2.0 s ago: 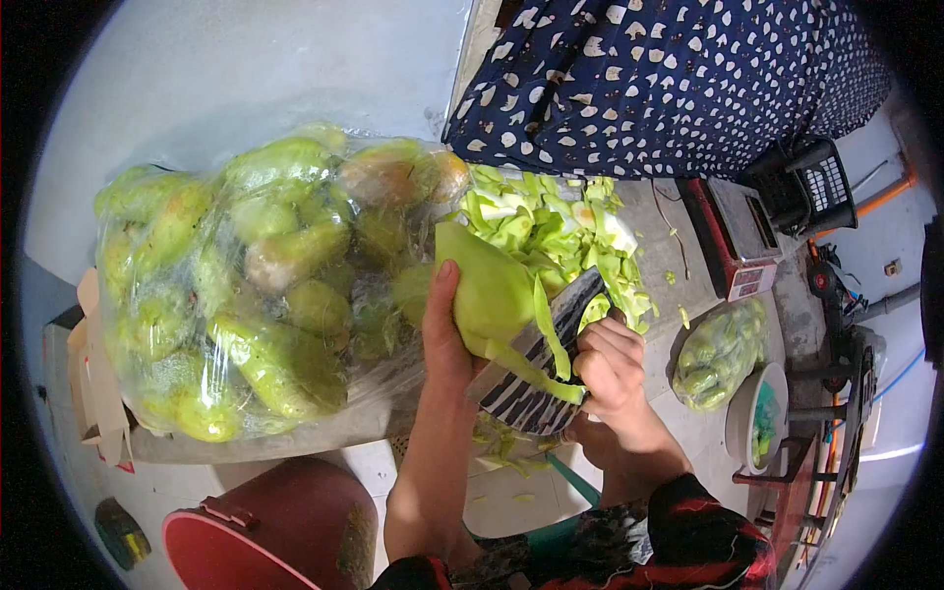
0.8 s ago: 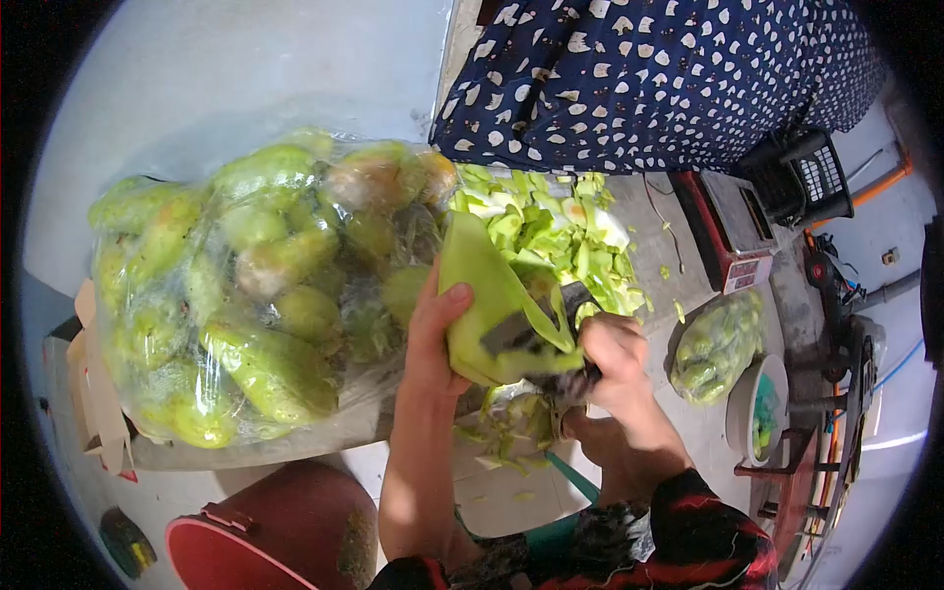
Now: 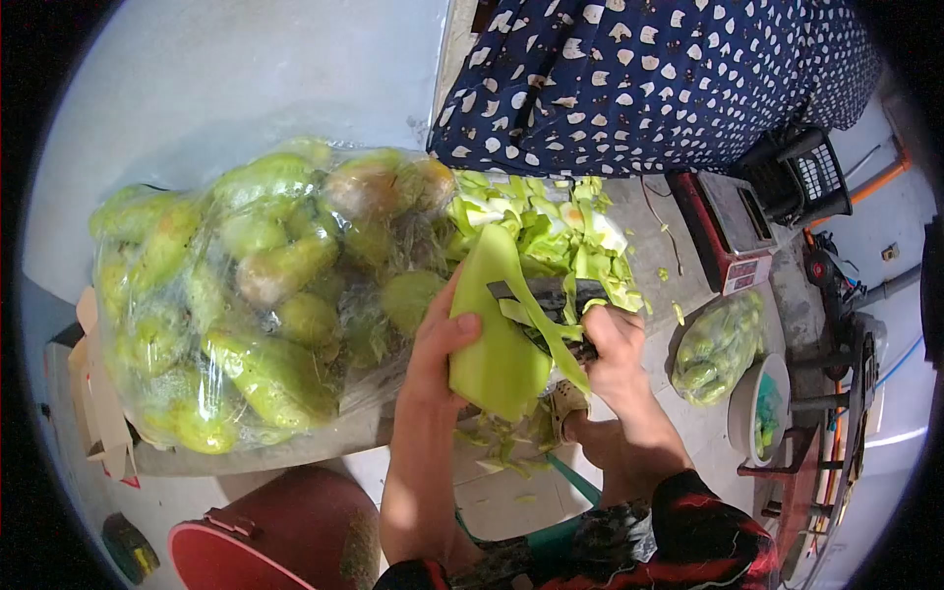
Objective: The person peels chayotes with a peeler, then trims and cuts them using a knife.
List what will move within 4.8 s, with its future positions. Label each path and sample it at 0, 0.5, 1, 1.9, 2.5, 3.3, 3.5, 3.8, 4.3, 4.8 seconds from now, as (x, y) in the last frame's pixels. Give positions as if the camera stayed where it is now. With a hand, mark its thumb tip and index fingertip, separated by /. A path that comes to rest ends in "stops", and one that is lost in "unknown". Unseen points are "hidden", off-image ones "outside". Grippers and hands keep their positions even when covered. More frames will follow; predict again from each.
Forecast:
green chayote: (496, 327) (499, 326) (470, 300) (479, 306) (478, 313) (485, 317) (504, 325) (487, 318) (526, 338) (512, 329)
black patterned cleaver knife: (549, 313) (565, 273) (538, 326) (530, 358) (530, 338) (533, 313) (546, 283) (538, 323) (564, 277) (543, 301)
left hand: (472, 321)/(491, 255) (457, 303)/(515, 276) (423, 271)/(461, 254) (450, 291)/(478, 262) (440, 296)/(480, 261) (462, 306)/(487, 259) (477, 314)/(502, 261) (467, 310)/(497, 260) (508, 330)/(531, 276) (489, 318)/(510, 262)
right hand: (555, 342)/(587, 333) (573, 299)/(585, 290) (553, 337)/(588, 348) (554, 381)/(586, 364) (546, 364)/(576, 349) (540, 333)/(564, 324) (562, 313)/(573, 310) (548, 343)/(574, 341) (572, 308)/(583, 298) (547, 323)/(572, 316)

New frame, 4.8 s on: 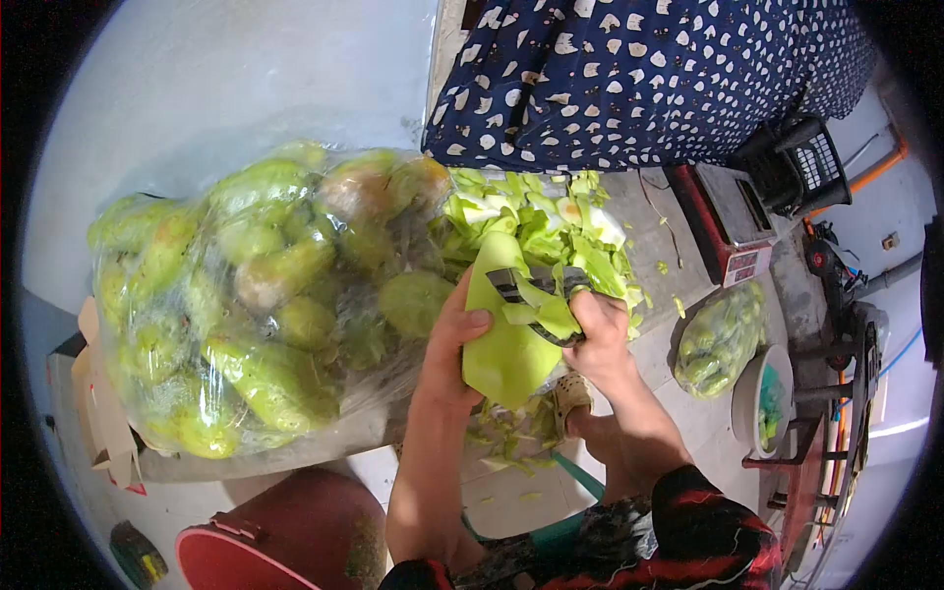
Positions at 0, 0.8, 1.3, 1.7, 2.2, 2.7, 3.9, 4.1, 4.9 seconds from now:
green chayote: (509, 327) (471, 293) (469, 294) (464, 301) (478, 307) (522, 322) (473, 303) (479, 314) (512, 326)
black patterned cleaver knife: (540, 298) (620, 244) (527, 355) (538, 319) (539, 337) (585, 274) (531, 351) (537, 325) (580, 263)
left hand: (484, 317)/(505, 259) (411, 272)/(454, 251) (432, 287)/(470, 264) (425, 293)/(466, 262) (446, 308)/(479, 261) (489, 320)/(532, 286) (419, 291)/(477, 262) (433, 306)/(485, 275) (480, 315)/(523, 294)
right hand: (545, 320)/(569, 312) (599, 271)/(608, 291) (558, 380)/(577, 356) (549, 348)/(584, 336) (556, 355)/(586, 346) (582, 286)/(592, 285) (563, 376)/(590, 356) (553, 359)/(589, 346) (590, 285)/(605, 287)

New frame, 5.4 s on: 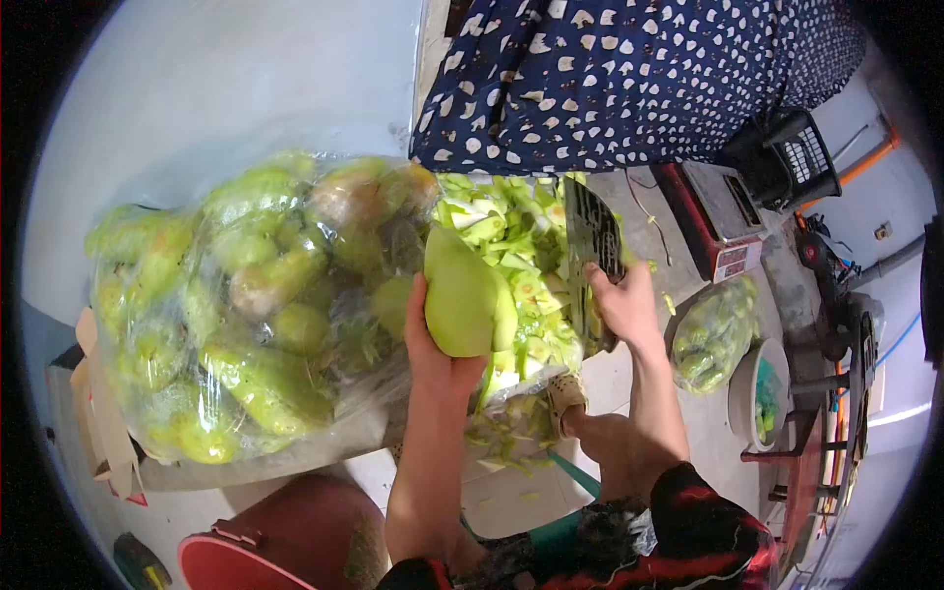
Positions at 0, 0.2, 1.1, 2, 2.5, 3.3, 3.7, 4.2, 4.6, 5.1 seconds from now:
green chayote: (459, 295) (456, 293) (485, 320) (529, 358) (540, 362) (551, 359) (581, 379) (611, 383) (618, 399) (649, 376)
black patterned cleaver knife: (593, 248) (640, 232) (552, 413) (566, 409) (578, 394) (600, 392) (651, 385) (669, 384) (673, 393) (622, 425)
left hand: (413, 282)/(453, 260) (414, 278)/(449, 257) (422, 281)/(443, 253) (484, 294)/(493, 273) (504, 301)/(497, 275) (509, 301)/(510, 286) (547, 395)/(563, 347) (597, 394)/(599, 350) (605, 409)/(610, 366) (629, 384)/(625, 350)
right hand: (590, 261)/(590, 259) (630, 259)/(630, 258) (548, 446)/(573, 439) (555, 432)/(562, 430) (563, 431)/(569, 428) (569, 418)/(578, 418) (638, 420)/(639, 405) (643, 418)/(646, 402) (654, 423)/(652, 403) (647, 412)/(657, 390)

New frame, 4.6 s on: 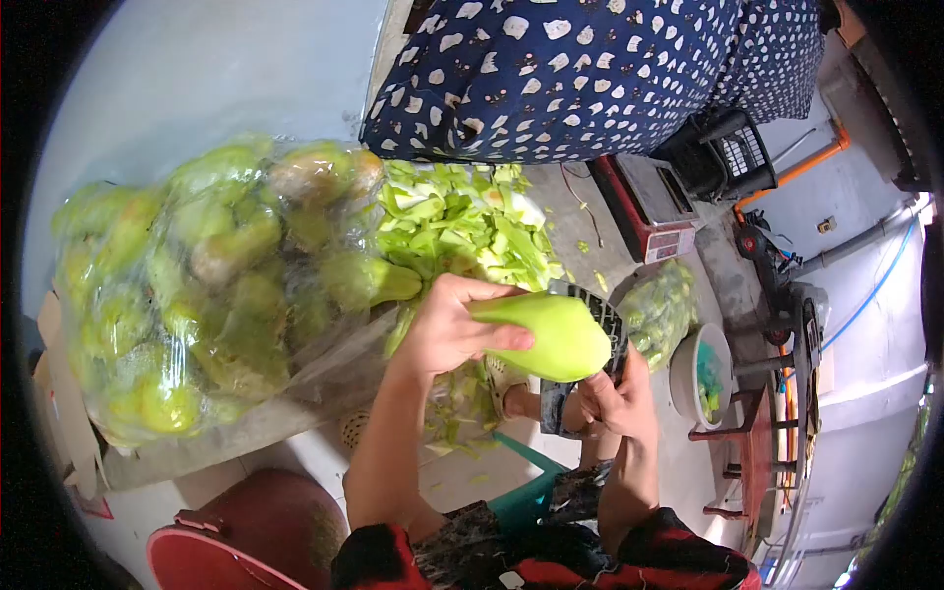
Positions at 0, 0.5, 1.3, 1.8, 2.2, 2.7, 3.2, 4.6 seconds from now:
green chayote: (549, 333) (575, 315) (580, 306) (571, 313) (580, 319) (468, 270) (427, 254) (464, 273)
black patterned cleaver knife: (602, 336) (557, 371) (549, 370) (534, 389) (531, 357) (538, 353) (531, 274) (536, 332)
peeled chayote half: hidden hidden hidden hidden hidden (570, 302) (518, 232) (478, 187)
left hand: (537, 338)/(540, 307) (557, 319)/(552, 296) (560, 313)/(555, 294) (569, 325)/(568, 287) (574, 322)/(566, 290) (411, 254)/(473, 238) (355, 243)/(416, 217) (436, 261)/(474, 241)
right hand: (587, 364)/(584, 348) (580, 356)/(587, 338) (580, 346)/(585, 333) (561, 362)/(568, 343) (594, 361)/(561, 343) (605, 313)/(563, 323) (537, 241)/(542, 248) (554, 349)/(550, 347)

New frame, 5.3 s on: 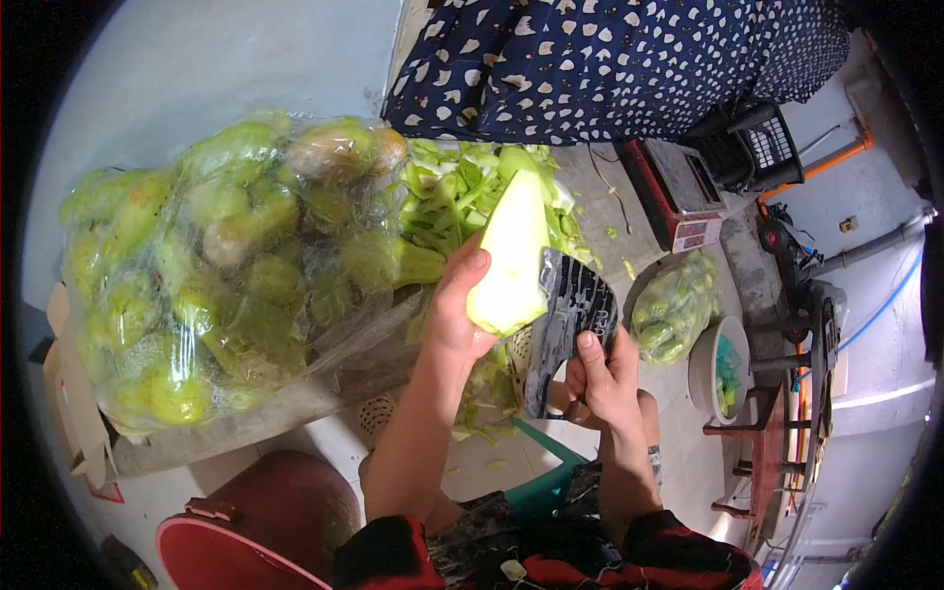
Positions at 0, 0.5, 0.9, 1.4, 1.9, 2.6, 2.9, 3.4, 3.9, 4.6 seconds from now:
green chayote: (512, 258) (524, 266) (524, 261) (519, 268) (474, 244) (441, 249) (438, 247) (455, 249) (456, 245) (458, 239)
black patterned cleaver knife: (568, 314) (575, 306) (571, 299) (565, 299) (611, 302) (490, 344) (489, 337) (486, 319) (476, 300) (472, 273)
left hand: (479, 256)/(516, 227) (503, 263)/(533, 235) (495, 256)/(527, 227) (490, 253)/(529, 242) (437, 227)/(492, 204) (403, 266)/(422, 203) (396, 272)/(418, 199) (411, 269)/(438, 202) (423, 254)/(456, 212) (419, 239)/(456, 207)
right hand: (583, 333)/(580, 335) (585, 326)/(580, 330) (579, 317)/(573, 326) (577, 316)/(568, 321) (606, 332)/(618, 335) (509, 388)/(521, 377) (513, 386)/(526, 377) (506, 371)/(521, 362) (493, 355)/(509, 344) (493, 336)/(506, 325)

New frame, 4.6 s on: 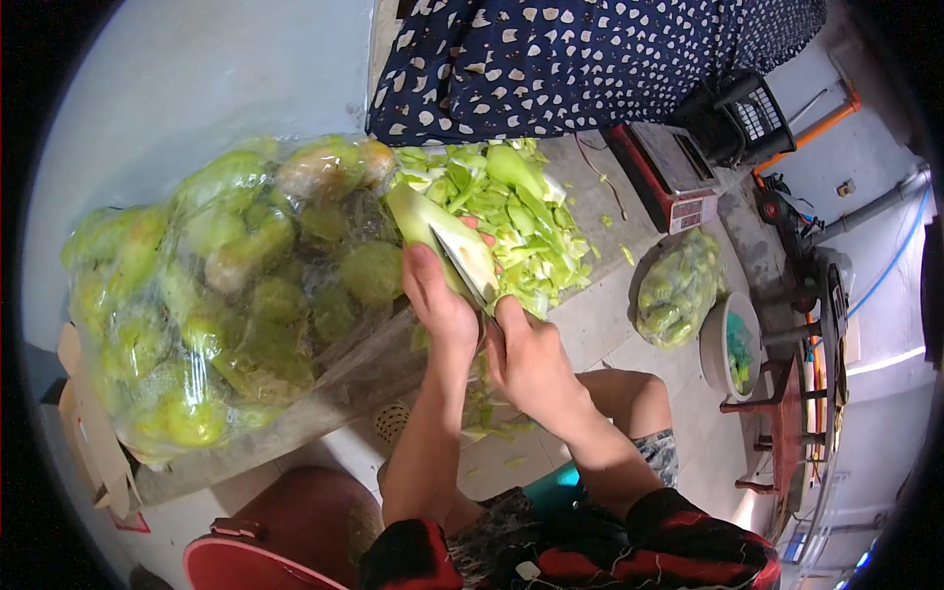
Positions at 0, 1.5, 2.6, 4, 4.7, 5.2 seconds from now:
green chayote: (445, 243) (472, 270) (494, 270) (463, 237) (435, 272) (395, 298)
black patterned cleaver knife: (463, 274) (553, 314) (535, 296) (513, 208) (571, 235) (571, 172)
left hand: (407, 248)/(442, 213) (440, 261)/(485, 215) (490, 250)/(509, 230) (486, 261)/(454, 218) (401, 249)/(445, 221) (389, 279)/(419, 246)
right hand: (490, 335)/(501, 322) (568, 323)/(571, 334) (535, 310)/(536, 326) (536, 233)/(554, 226) (559, 246)/(577, 254) (564, 197)/(572, 201)

